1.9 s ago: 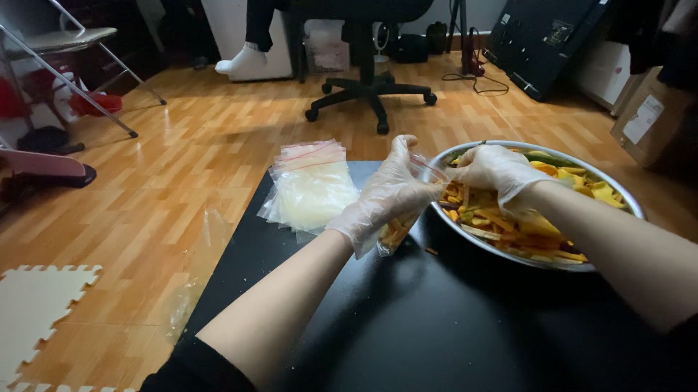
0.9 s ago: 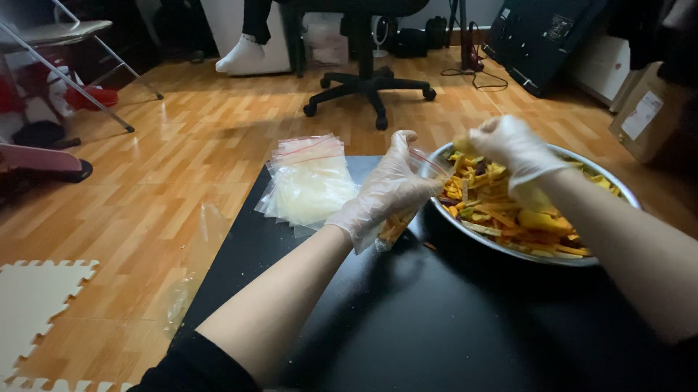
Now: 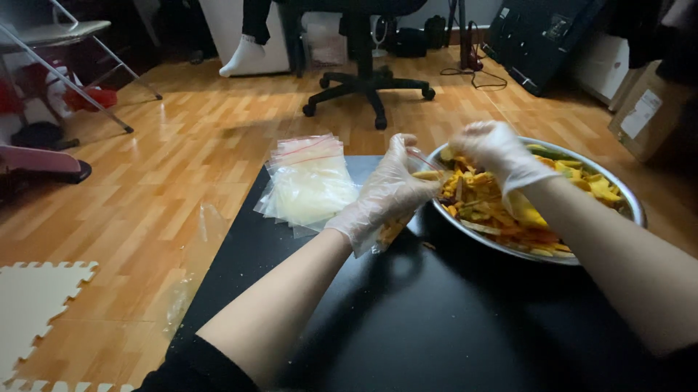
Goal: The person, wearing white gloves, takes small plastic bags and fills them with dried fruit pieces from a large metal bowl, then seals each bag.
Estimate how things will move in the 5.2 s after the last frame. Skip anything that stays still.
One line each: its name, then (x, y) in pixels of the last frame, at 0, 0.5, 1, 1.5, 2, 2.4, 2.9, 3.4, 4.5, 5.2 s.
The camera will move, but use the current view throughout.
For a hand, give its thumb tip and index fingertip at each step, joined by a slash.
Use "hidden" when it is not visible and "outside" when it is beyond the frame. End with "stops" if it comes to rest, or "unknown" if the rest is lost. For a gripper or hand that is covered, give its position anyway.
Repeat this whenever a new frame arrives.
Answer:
clear zip bag of dried fruit: (399, 218) (397, 214) (420, 197) (405, 179) (392, 179) (396, 187) (397, 191) (403, 186) (407, 198) (404, 199)
yellow dried fruit slice: (446, 155) (426, 165) hidden hidden hidden hidden hidden hidden hidden hidden
left hand: (444, 185)/(420, 143) (420, 133)/(413, 145) (404, 155)/(408, 151) (403, 129)/(404, 133) (411, 192)/(401, 176) (404, 186)/(402, 174) (406, 192)/(408, 178) (404, 190)/(404, 181) (388, 156)/(380, 155) (384, 160)/(378, 156)
right hand: (447, 144)/(449, 141) (416, 164)/(423, 159) (441, 148)/(435, 147) (432, 136)/(428, 136) (450, 183)/(460, 173) (444, 139)/(449, 144) (387, 137)/(398, 152) (404, 137)/(408, 132) (427, 145)/(436, 148) (422, 145)/(431, 148)

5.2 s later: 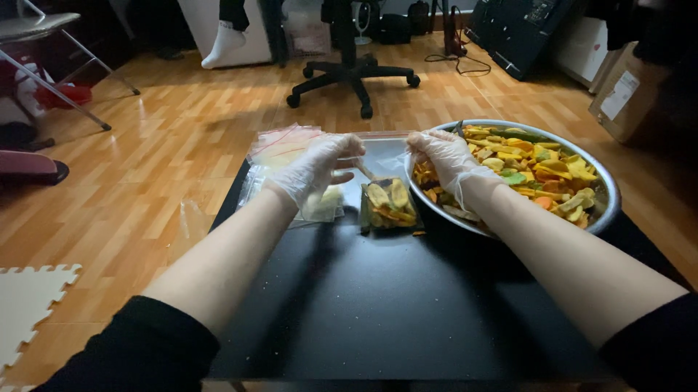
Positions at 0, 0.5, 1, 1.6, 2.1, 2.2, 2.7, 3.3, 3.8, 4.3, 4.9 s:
left hand: (365, 149)/(359, 145) (365, 147)/(358, 139) (398, 154)/(396, 144) (413, 154)/(414, 152) (407, 151)/(408, 146) (405, 153)/(406, 148) (397, 154)/(400, 149) (392, 144)/(394, 145) (378, 141)/(378, 141) (369, 140)/(372, 146) (380, 142)/(378, 143)
right hand: (403, 133)/(412, 136) (401, 140)/(411, 141) (400, 149)/(410, 144) (402, 149)/(409, 147) (406, 153)/(408, 147) (405, 151)/(408, 146) (404, 151)/(407, 146) (404, 147)/(409, 142) stops

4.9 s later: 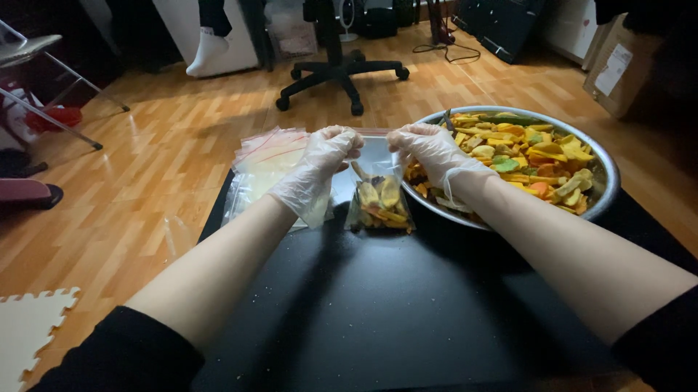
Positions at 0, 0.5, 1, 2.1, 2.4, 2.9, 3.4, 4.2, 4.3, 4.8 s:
left hand: (362, 140)/(361, 142) (370, 142)/(366, 142) (375, 139)/(371, 137) (384, 148)/(386, 141) (378, 145)/(379, 141) (386, 142)/(385, 142) (387, 144)/(385, 142) (378, 151)/(378, 150) (378, 151)/(379, 148) (372, 148)/(371, 146)

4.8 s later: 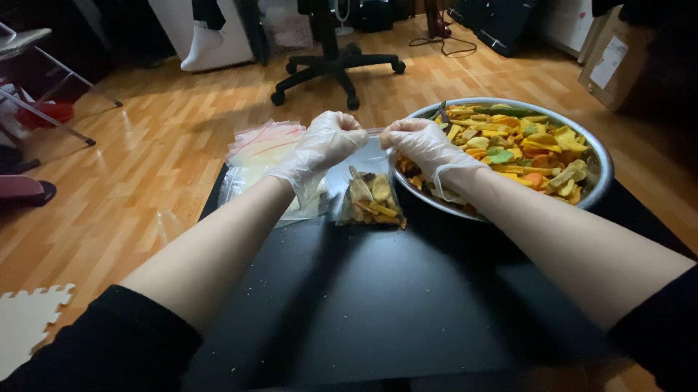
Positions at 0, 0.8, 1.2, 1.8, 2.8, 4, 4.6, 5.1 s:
clear zip bag of dried fruit: (370, 183) (369, 184) (370, 181) (371, 182) (354, 175) (333, 149) (336, 137) (348, 142)
left hand: (365, 143)/(364, 140) (357, 134)/(352, 137) (342, 135)/(344, 136) (348, 137)/(349, 142) (358, 160)/(350, 154) (345, 133)/(331, 138) (313, 107)/(303, 111) (326, 122)/(320, 121)
right hand: (378, 143)/(383, 136) (379, 141)/(386, 135) (379, 136)/(385, 133) (379, 139)/(384, 136) (385, 116)/(386, 126) (374, 142)/(381, 145) stops

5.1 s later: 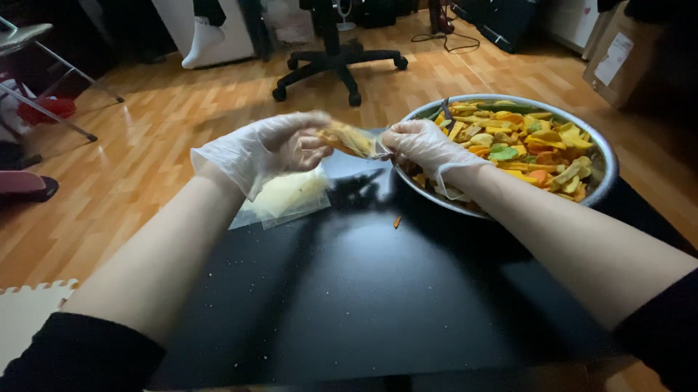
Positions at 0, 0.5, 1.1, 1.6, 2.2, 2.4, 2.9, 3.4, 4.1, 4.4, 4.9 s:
clear zip bag of dried fruit: (351, 139) (352, 136) (366, 170) (382, 141) (375, 139) (373, 140) (367, 158) stops
empty clear zip bag: hidden hidden (232, 198) (232, 198) (232, 198) (232, 198) (232, 198) (232, 198) (232, 198) (230, 196) (249, 156)
left hand: (330, 119)/(324, 119) (346, 131)/(340, 143) (376, 186)/(369, 171) (396, 164)/(404, 147) (391, 174)/(394, 149) (388, 173)/(393, 151) (338, 143)/(336, 118) (275, 164)/(278, 140) (230, 175)/(215, 170) (245, 192)/(220, 188) (279, 123)/(269, 124)
right hand: (382, 139)/(387, 144) (381, 126)/(386, 132) (387, 138)/(395, 120) (386, 154)/(390, 127) (386, 150)/(392, 128) (387, 148)/(391, 128) (392, 148)/(391, 128) (395, 149)/(391, 128) (395, 148)/(391, 128) (393, 148)/(389, 127) (369, 123)/(364, 120)

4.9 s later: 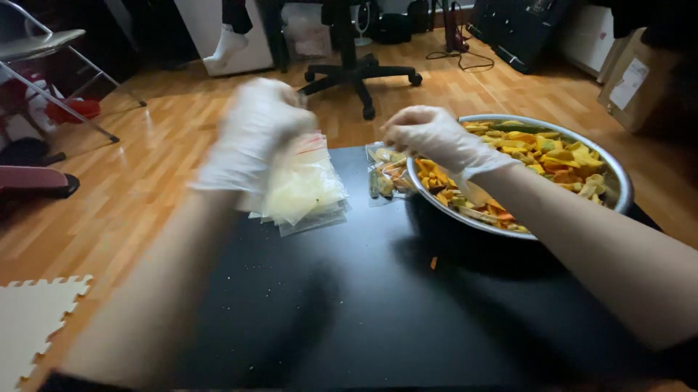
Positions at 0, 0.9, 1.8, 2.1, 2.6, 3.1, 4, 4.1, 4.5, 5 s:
empty clear zip bag: (273, 163) (377, 181) (385, 192) (371, 169) (389, 171) (392, 183) (392, 185) (399, 184) (398, 180) (401, 193)
left hand: (303, 132)/(294, 133) (393, 161)/(386, 145) (386, 165)/(364, 150) (370, 160)/(357, 139) (384, 160)/(381, 149) (391, 166)/(383, 152) (409, 182)/(400, 173) (408, 188)/(400, 177) (394, 177)/(387, 163) (415, 192)/(397, 159)
right hand: (388, 135)/(384, 133) (377, 146)/(380, 158) (382, 163)/(388, 168) (388, 127)/(393, 144) (403, 105)/(367, 147) (393, 127)/(365, 157) (432, 153)/(439, 157) (388, 100)/(383, 145) (394, 105)/(368, 146) (393, 110)/(380, 142)

